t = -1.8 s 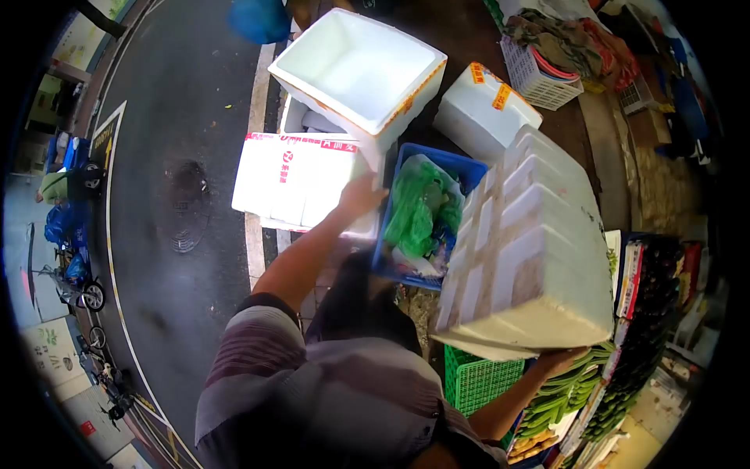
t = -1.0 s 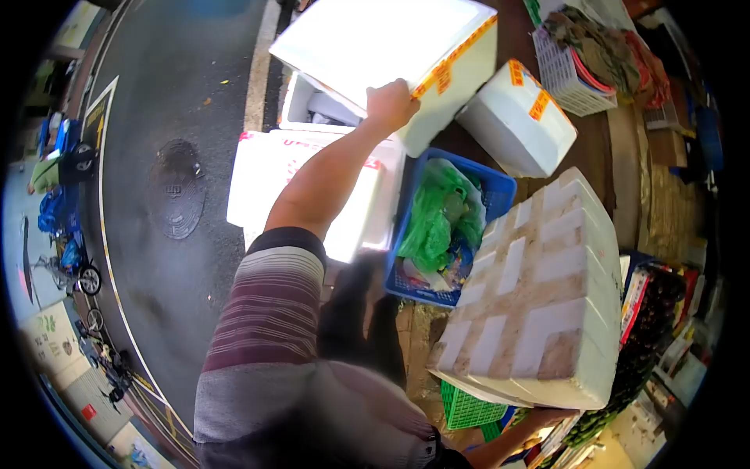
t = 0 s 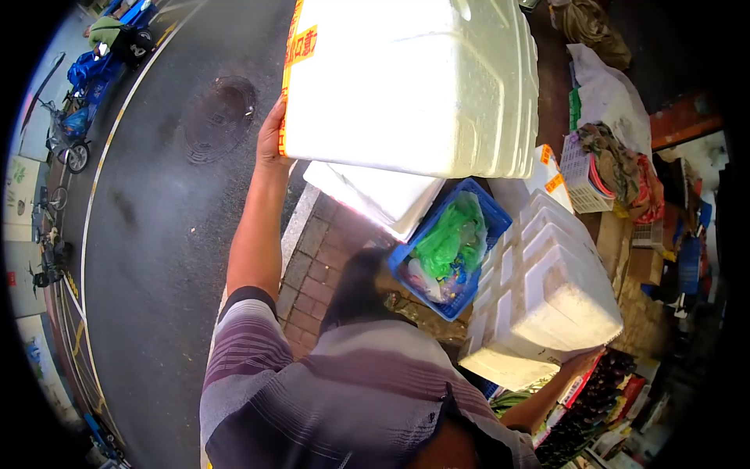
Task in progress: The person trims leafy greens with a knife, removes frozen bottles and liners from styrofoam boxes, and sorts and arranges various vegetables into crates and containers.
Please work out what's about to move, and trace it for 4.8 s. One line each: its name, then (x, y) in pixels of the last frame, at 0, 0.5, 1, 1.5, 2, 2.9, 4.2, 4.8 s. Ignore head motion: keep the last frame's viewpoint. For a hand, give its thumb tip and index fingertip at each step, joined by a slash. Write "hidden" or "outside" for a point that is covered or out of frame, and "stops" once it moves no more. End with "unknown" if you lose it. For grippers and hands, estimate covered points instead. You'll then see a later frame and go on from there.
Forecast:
large white foam box with orange-taped rim: (408, 84) (384, 109) (385, 131) (395, 141) (384, 155) (383, 155) (387, 156) (378, 155)
worn foam box with brown tape: (541, 293) (545, 293) (553, 293) (551, 292) (551, 289) (545, 303) (561, 172) (528, 82)
left hand: (279, 104)/(295, 91) (255, 140)/(270, 131) (254, 117)/(269, 114) (277, 114)/(292, 115) (243, 130)/(258, 141) (385, 167)/(367, 142) (422, 201)/(403, 192) (442, 173)/(421, 160)
right hand: (590, 348)/(601, 348) (597, 341)/(607, 339) (610, 330)/(608, 330) (611, 323)/(612, 323) (613, 318)/(611, 321) (603, 346)/(590, 348) (644, 195)/(638, 195) (576, 80)/(579, 83)

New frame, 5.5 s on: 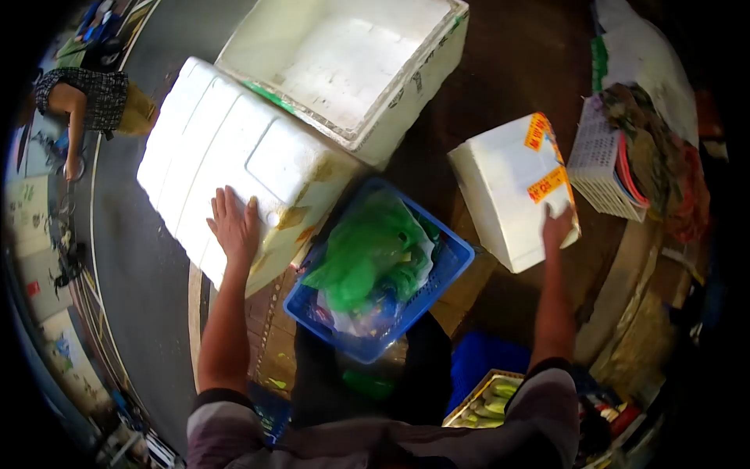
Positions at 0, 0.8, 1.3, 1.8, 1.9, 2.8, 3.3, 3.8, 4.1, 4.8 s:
large white foam box with orange-taped rim: (244, 174) (244, 174) (244, 174) (244, 174) (244, 174) (247, 160) (245, 155) (245, 155) (245, 155) hidden
small foam box with orange labels: (516, 190) (529, 209) outside outside (314, 14) (318, 14) (318, 14) (318, 14) (318, 14) hidden
left hand: (253, 203)/(225, 190) (251, 205)/(222, 193) (248, 207)/(222, 194) (246, 215)/(222, 197) (243, 216)/(222, 198) (218, 246)/(217, 248) (185, 292)/(199, 289) (210, 324)/(213, 315) (224, 286)/(226, 281) (327, 435)/(328, 426)
right hand: (544, 204)/(565, 200) (574, 239)/(576, 250) unknown

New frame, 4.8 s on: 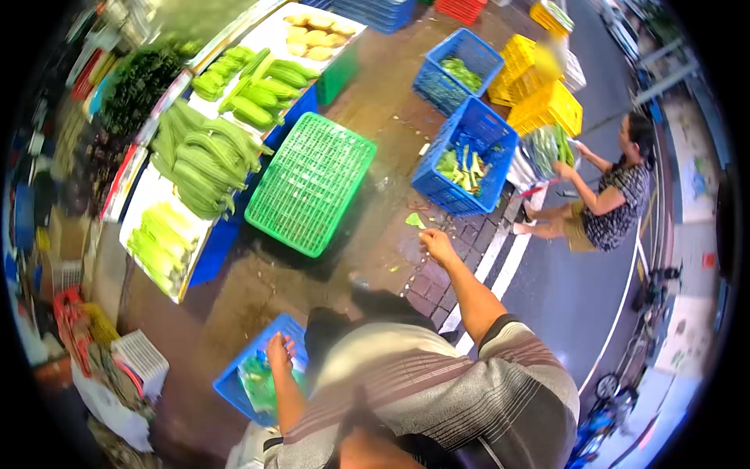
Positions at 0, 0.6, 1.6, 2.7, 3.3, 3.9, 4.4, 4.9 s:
left hand: (277, 334)/(280, 335) (286, 217)/(287, 225) (351, 71)/(346, 82) outside outside outside outside outside
right hand: (419, 236)/(420, 239) (465, 248)/(464, 255) (465, 78)/(469, 79) (474, 11)/(475, 12) (485, 14)/(483, 17) (508, 6)/(507, 7) outside outside

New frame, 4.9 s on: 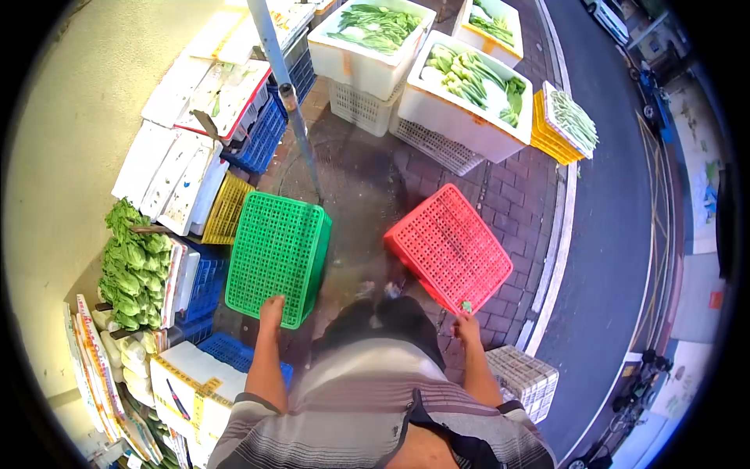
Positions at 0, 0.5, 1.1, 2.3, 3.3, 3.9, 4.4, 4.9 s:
foam box of long leafy greens with ice: (371, 41) (371, 41) (371, 41) (371, 41) (374, 54) (384, 69) (381, 100) (380, 100)
foam box of bok choy with ice: (469, 94) (469, 94) (469, 94) (485, 88) (492, 86) stops
left hand: (281, 297)/(282, 299) (312, 285)/(314, 291) (358, 129)/(357, 133) (449, 78)/(440, 80) (317, 36)/(311, 36) (359, 80)/(352, 82) (351, 129)/(339, 130) (348, 132)/(340, 133)
right hand: (457, 314)/(455, 319) (483, 247)/(481, 250) (485, 151)/(482, 154) (519, 130)/(516, 135) (391, 63)/(401, 67) (442, 78)/(443, 79) (443, 114)/(447, 113) (445, 121)/(444, 121)

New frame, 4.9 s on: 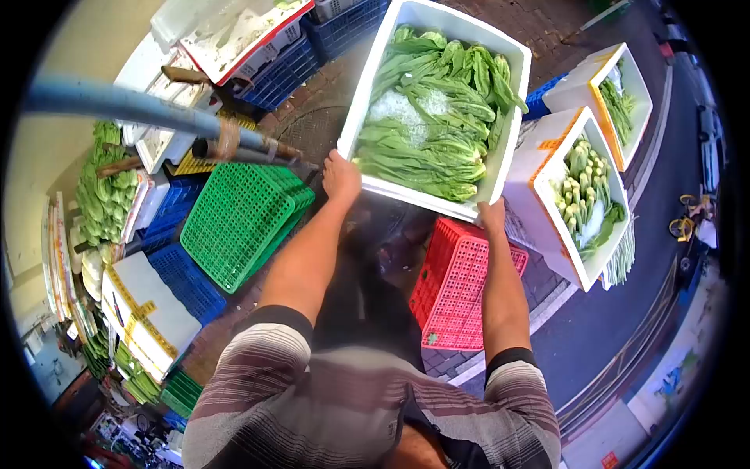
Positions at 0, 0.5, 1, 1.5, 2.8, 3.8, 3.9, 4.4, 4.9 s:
green plastic crate: (244, 223) (244, 223) (244, 223) (244, 223) (249, 259) (325, 380) (323, 388) (340, 387) (340, 387)
foam box of long leafy greens with ice: (434, 108) (413, 137) (406, 153) (409, 163) (426, 173) (414, 160) (432, 145) (418, 165) (364, 224)
left hand: (345, 162)/(336, 155) (331, 214)/(316, 206) (313, 211)/(300, 197) (302, 211)/(292, 195) (255, 292)/(263, 294) (336, 381)/(344, 374) (318, 375)/(328, 370) (234, 328)/(239, 326) (238, 310)/(241, 305)
right hand: (484, 202)/(484, 198) (466, 232)/(471, 225) (447, 246)/(448, 238) (429, 265)/(431, 258) (419, 270)/(420, 270) (419, 280)/(428, 277) (441, 267)/(450, 256) (413, 276)/(411, 276) (321, 322)/(324, 323)

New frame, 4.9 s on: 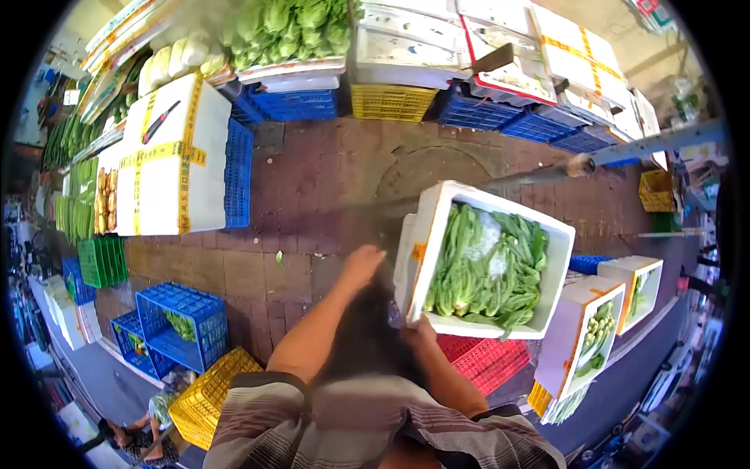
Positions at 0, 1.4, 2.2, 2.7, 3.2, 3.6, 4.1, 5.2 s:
foam box of long leafy greens with ice: (486, 263) (421, 292) (394, 230) (393, 183) (390, 183) (392, 159) (398, 91) (398, 91)
left hand: (381, 254)/(373, 250) (360, 234)/(369, 218) (295, 188)/(302, 173) (308, 126)/(316, 113) (311, 128)/(315, 115) (329, 119)/(333, 110) (402, 58)/(403, 54) (385, 57)/(386, 52)
right hand: (418, 314)/(409, 317) (391, 353)/(392, 355) (370, 310)/(378, 313) (365, 256)/(372, 265) (368, 258)/(376, 267) (444, 166)/(456, 170) (498, 42)/(504, 49) (422, 34)/(419, 40)

